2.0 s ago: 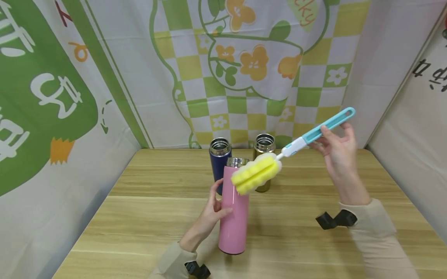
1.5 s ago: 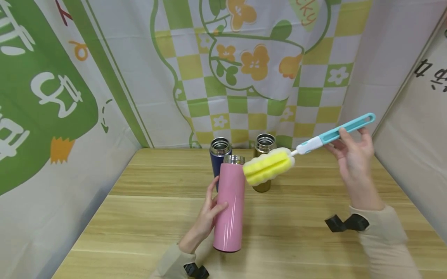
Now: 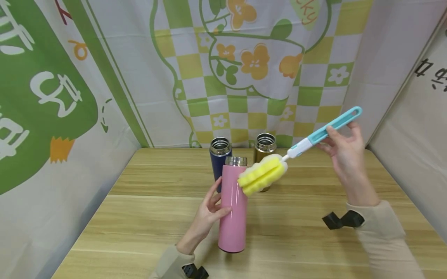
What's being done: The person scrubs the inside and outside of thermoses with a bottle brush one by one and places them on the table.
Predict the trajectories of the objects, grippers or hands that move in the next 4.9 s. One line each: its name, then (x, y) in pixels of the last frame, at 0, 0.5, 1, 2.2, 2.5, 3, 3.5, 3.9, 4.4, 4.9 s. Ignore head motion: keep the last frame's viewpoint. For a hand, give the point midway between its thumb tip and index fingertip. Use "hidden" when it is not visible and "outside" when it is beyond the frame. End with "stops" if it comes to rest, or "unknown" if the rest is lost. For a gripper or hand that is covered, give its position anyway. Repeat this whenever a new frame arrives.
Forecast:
bottle brush with yellow sponge and teal handle: (299, 149) (285, 177) (279, 190) (299, 151) (308, 147) (311, 151) (309, 149) (305, 148) (293, 171) (282, 195)
right hand: (324, 124) (301, 145) (291, 153) (326, 131) (336, 131) (338, 134) (336, 131) (333, 128) (313, 144) (296, 160)

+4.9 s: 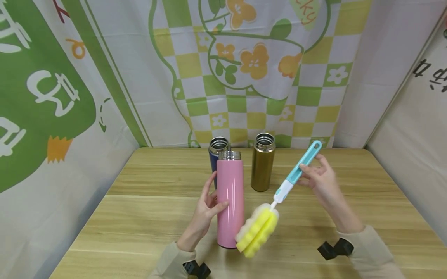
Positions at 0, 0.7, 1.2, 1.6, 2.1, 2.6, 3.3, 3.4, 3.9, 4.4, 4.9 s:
pink thermos: (230, 201) (231, 205) (232, 210) (229, 211) (228, 208) (227, 206) (228, 205) (230, 205) stops
bottle brush with yellow sponge and teal handle: (281, 195) (286, 175) (295, 159) (302, 151) (313, 153) (311, 155) (307, 146) (306, 144) (298, 155) (287, 180) (279, 196)
left hand: (216, 185) (218, 189) (220, 192) (222, 194) (218, 190) (214, 185) stops
right hand: (295, 160) (305, 145) (318, 135) (329, 133) (342, 134) (339, 135) (335, 127) (334, 125) (322, 130) (304, 148) (292, 158)

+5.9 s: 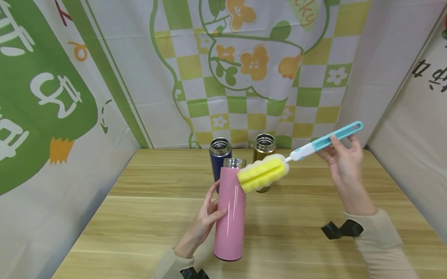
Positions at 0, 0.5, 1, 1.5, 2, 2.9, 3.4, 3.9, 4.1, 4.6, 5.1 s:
pink thermos: (231, 210) (227, 204) (214, 192) (202, 183) (202, 183) (201, 179) (199, 177) (198, 180) (198, 181) (201, 184) (200, 179)
bottle brush with yellow sponge and teal handle: (300, 153) (310, 156) (310, 167) (308, 175) (299, 177) (282, 182) (280, 187) (293, 180) (295, 178) (290, 178) (278, 185)
left hand: (218, 192) (210, 189) (197, 182) (186, 176) stops
right hand: (327, 134) (337, 137) (336, 144) (331, 150) (321, 150) (303, 157) (302, 161) (314, 155) (316, 153) (310, 154) (299, 160)

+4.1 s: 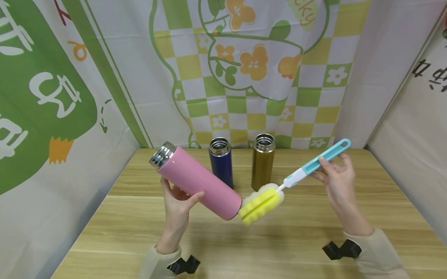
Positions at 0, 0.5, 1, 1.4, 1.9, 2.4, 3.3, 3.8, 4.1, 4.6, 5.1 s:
pink thermos: (197, 181) (200, 184) (199, 179) (196, 178) (186, 173) (172, 171) (166, 171) stops
bottle brush with yellow sponge and teal handle: (294, 178) (289, 178) (278, 185) (280, 188) (300, 190) (320, 195) (332, 199) (330, 200) (331, 198) (328, 190) (317, 183)
left hand: (183, 177) (187, 178) (186, 176) (184, 175) (176, 171) (163, 168) (157, 166) (159, 168) (157, 169) (173, 169) (206, 166)
right hand: (316, 153) (310, 154) (298, 160) (300, 162) (321, 169) (342, 174) (352, 177) (351, 178) (352, 177) (347, 168) (337, 163)

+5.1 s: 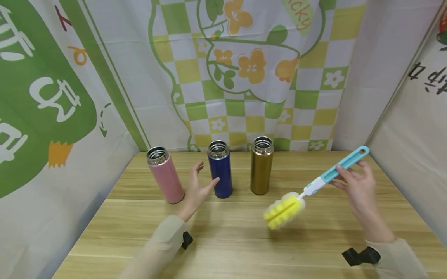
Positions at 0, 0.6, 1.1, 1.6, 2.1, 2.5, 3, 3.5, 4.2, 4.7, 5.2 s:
bottle brush with yellow sponge and teal handle: (316, 185) (311, 185) (313, 180) (323, 173) (332, 163) (331, 144) (306, 131) (294, 129) (267, 129) (253, 138) (250, 150)
dark blue thermos: (220, 170) (220, 169) (225, 174) (238, 189) (247, 202) (249, 207) stops
left hand: (204, 169) (212, 164) (216, 169) (229, 182) (238, 196) (241, 201) stops
right hand: (335, 165) (330, 163) (332, 157) (345, 152) (357, 142) (357, 120) (330, 100) (314, 93) (271, 86) (248, 97) (243, 114)

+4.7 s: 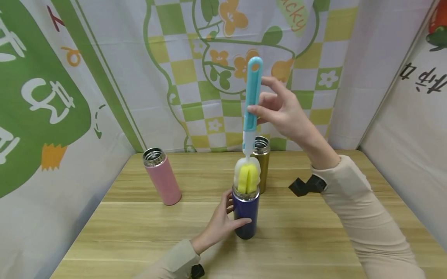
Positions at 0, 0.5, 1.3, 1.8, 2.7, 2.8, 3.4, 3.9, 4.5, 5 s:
bottle brush with yellow sponge and teal handle: (249, 138) (246, 150) (242, 184) (246, 188) (263, 188) (263, 190) (272, 189) (284, 183) (291, 183) (273, 192)
dark blue thermos: (246, 210) (246, 210) (246, 208) (246, 208) (236, 204) (235, 207) (234, 208) (233, 208) (234, 209) (243, 207)
left hand: (237, 202) (237, 202) (237, 201) (238, 204) (226, 206) (225, 208) (225, 210) (223, 210) (223, 212) (230, 210)
right hand: (244, 98) (239, 114) (232, 155) (240, 162) (279, 171) (279, 174) (293, 171) (310, 165) (317, 165) (294, 178)

